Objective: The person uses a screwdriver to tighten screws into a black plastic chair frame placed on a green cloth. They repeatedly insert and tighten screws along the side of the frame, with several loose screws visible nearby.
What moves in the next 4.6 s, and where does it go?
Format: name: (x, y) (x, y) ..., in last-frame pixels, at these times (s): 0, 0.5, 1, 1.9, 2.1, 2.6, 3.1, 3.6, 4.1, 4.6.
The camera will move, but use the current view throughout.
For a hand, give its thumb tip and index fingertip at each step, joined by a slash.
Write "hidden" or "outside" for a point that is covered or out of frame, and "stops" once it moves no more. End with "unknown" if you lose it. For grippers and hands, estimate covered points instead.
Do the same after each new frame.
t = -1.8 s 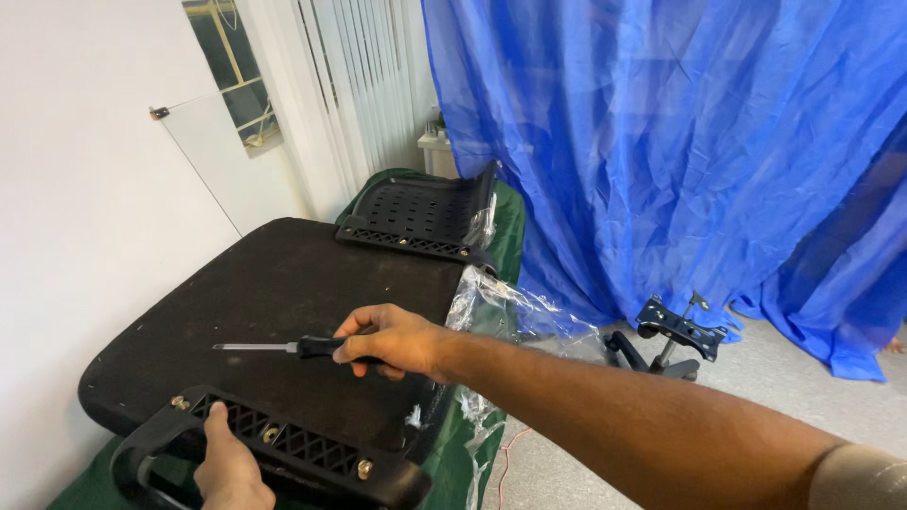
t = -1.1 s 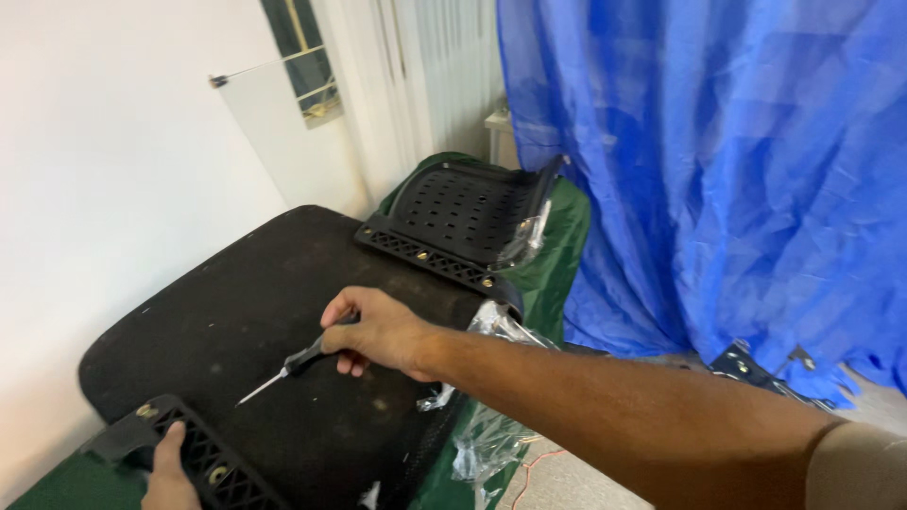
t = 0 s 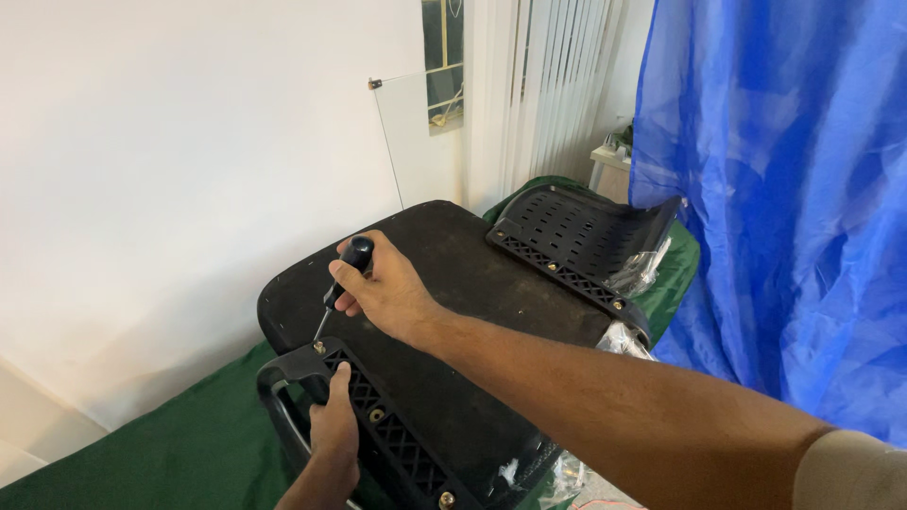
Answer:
black-handled screwdriver: (337, 289) (345, 292) (347, 291) (312, 277) (313, 280) (319, 282) (315, 280) (326, 286) (324, 288) (314, 286)
right hand: (335, 263)/(344, 256) (346, 264)/(357, 256) (347, 260)/(357, 253) (292, 234)/(287, 228) (288, 241)/(299, 241) (292, 241)/(296, 244) (295, 238)/(315, 240) (315, 247)/(324, 249) (311, 253)/(330, 254) (292, 247)/(308, 252)

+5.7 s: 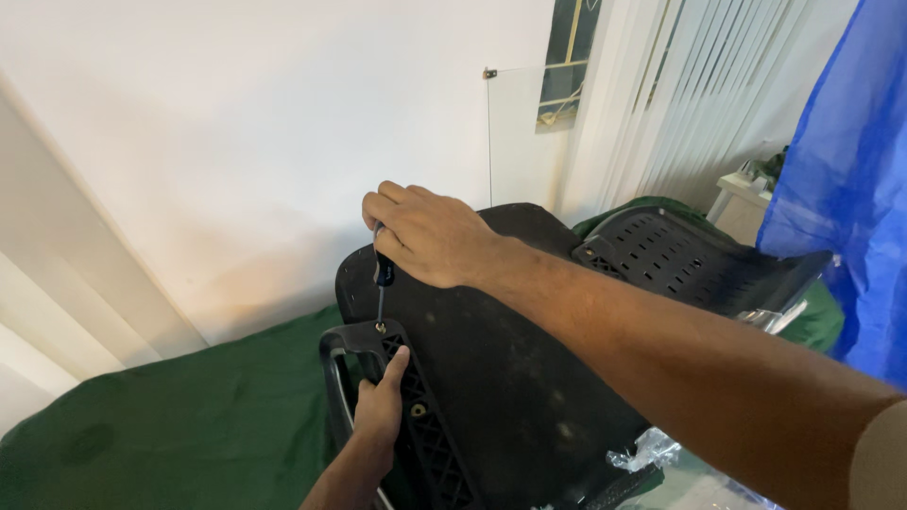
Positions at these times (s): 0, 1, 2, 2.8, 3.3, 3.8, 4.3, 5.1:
brass screw: (380, 327) (394, 314) stops
right hand: (377, 228)/(379, 228) (359, 218)/(370, 218) (369, 204)/(371, 214) (370, 201)/(372, 210) (374, 206)/(372, 216) (375, 211)/(372, 219) (370, 210)/(370, 218) (367, 225)/(377, 223)

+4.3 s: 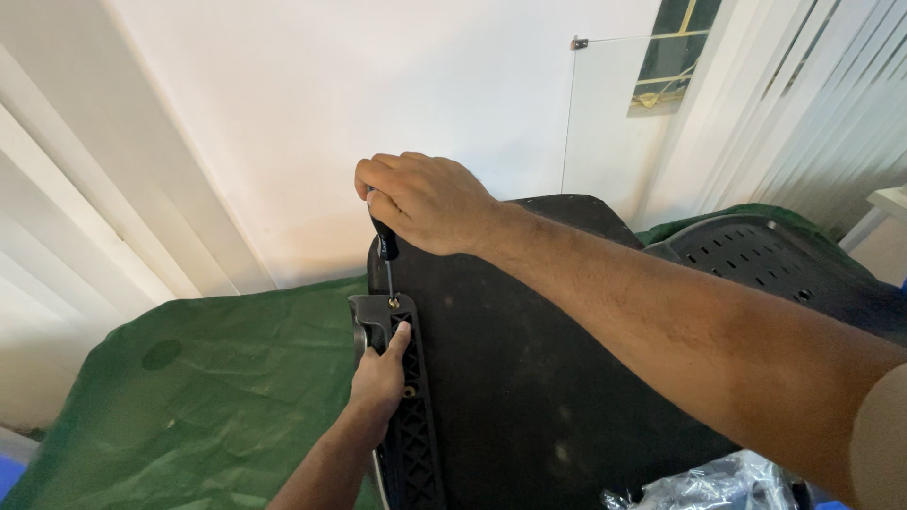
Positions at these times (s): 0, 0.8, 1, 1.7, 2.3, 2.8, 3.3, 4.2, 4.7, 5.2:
right hand: (369, 190)/(371, 198) (367, 205)/(381, 204) (376, 192)/(378, 202) (354, 202)/(366, 200) (364, 193)/(371, 196) (366, 192)/(365, 191) (370, 198)/(373, 190) (352, 197)/(364, 200) (367, 202)/(385, 207) (356, 211)/(384, 205)

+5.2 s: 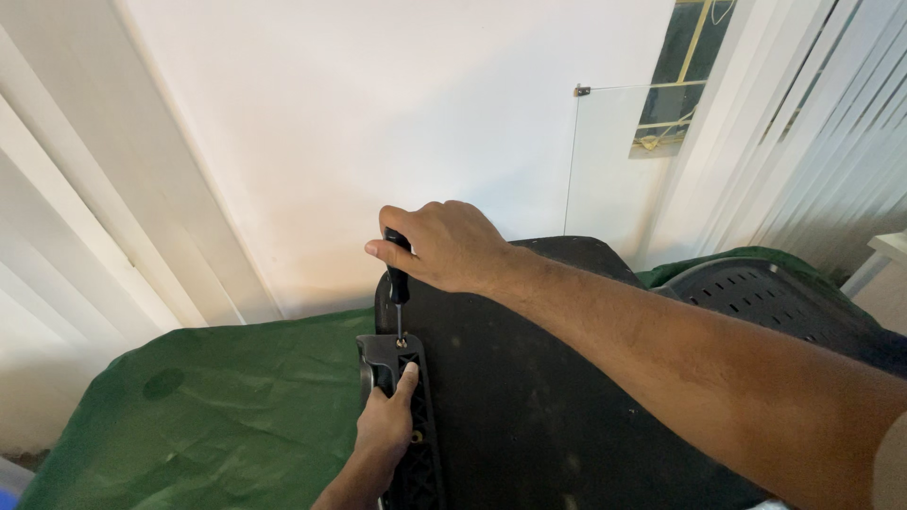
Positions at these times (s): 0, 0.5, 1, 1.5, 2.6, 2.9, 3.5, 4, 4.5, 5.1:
black-handled screwdriver: (398, 286) (399, 283) (399, 284) (398, 284) (440, 392) (380, 440) outside outside outside (386, 410)
brass screw: hidden hidden hidden hidden hidden hidden hidden outside outside (366, 431)
left hand: (409, 369)/(391, 395) (410, 368)/(388, 394) (411, 369)/(389, 396) (409, 367)/(393, 405) (373, 392)/(415, 421) (345, 434)/(368, 449) outside outside outside (355, 432)/(371, 437)
right hand: (373, 251)/(399, 245) (381, 238)/(404, 241) (382, 243)/(404, 240) (377, 263)/(402, 243) (488, 353)/(484, 387) (423, 388)/(430, 413) outside outside outside (351, 448)/(362, 445)

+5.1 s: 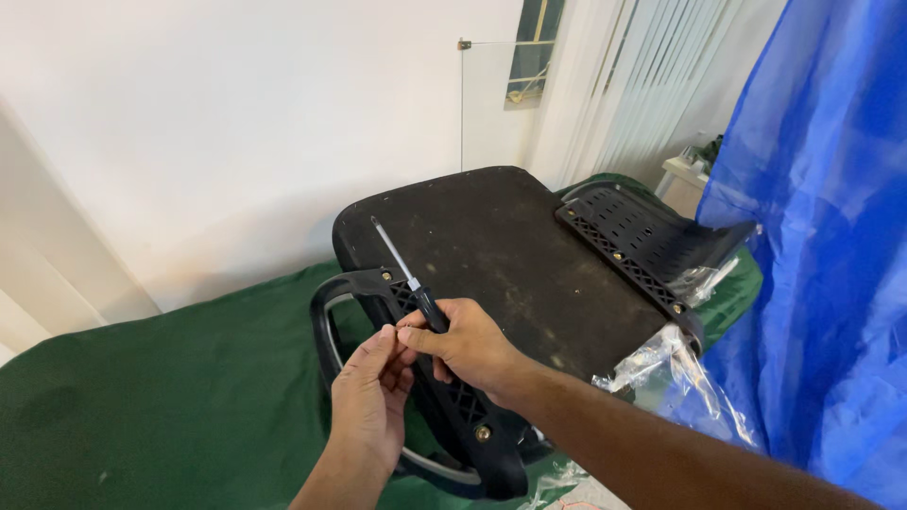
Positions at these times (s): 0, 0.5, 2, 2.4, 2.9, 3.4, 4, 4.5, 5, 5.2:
black-handled screwdriver: (422, 297) (422, 274) (408, 267) (459, 232) (463, 233) (455, 239) (451, 252) (450, 245) (445, 251) (454, 239)
brass screw: (395, 329) (411, 318) (424, 336) (424, 336) (422, 333) stops
left hand: (381, 335)/(396, 337) (453, 340)/(435, 360) (451, 339)/(426, 353) (450, 341)/(424, 357) (447, 340)/(410, 360) (448, 341)/(409, 360) (442, 335)/(405, 368) stops
right hand: (402, 332)/(402, 334) (417, 304)/(424, 312) (436, 274)/(413, 253) (448, 192)/(449, 181) (449, 217)/(455, 194) (436, 232)/(439, 201) (429, 218)/(434, 206) (438, 197)/(445, 197) (430, 207)/(440, 203) (442, 188)/(442, 192)

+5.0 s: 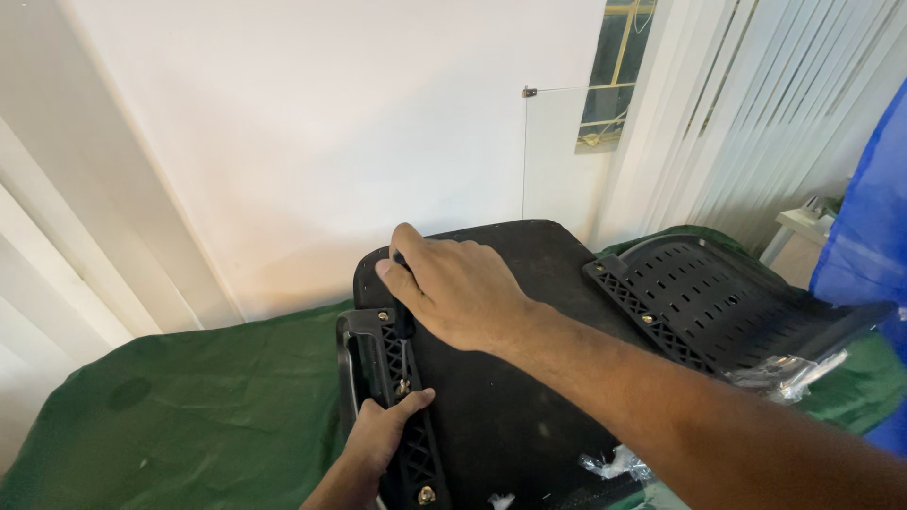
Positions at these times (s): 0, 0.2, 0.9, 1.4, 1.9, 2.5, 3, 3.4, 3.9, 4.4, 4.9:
left hand: (427, 394)/(397, 416) (429, 392)/(398, 415) (429, 392)/(413, 420) (427, 386)/(398, 419) (427, 390)/(394, 421) (425, 388)/(394, 419) (426, 388)/(393, 419) (429, 386)/(401, 413) (430, 385)/(399, 414) (427, 389)/(381, 407) (431, 390)/(374, 404)
right hand: (388, 275)/(410, 268) (393, 259)/(405, 259) (370, 283)/(389, 272) (363, 287)/(388, 265) (374, 274)/(396, 265) (359, 267)/(371, 270) (382, 268)/(401, 268) (371, 266)/(386, 269) (384, 250)/(394, 256) (373, 261)/(395, 262) (376, 253)/(380, 259)

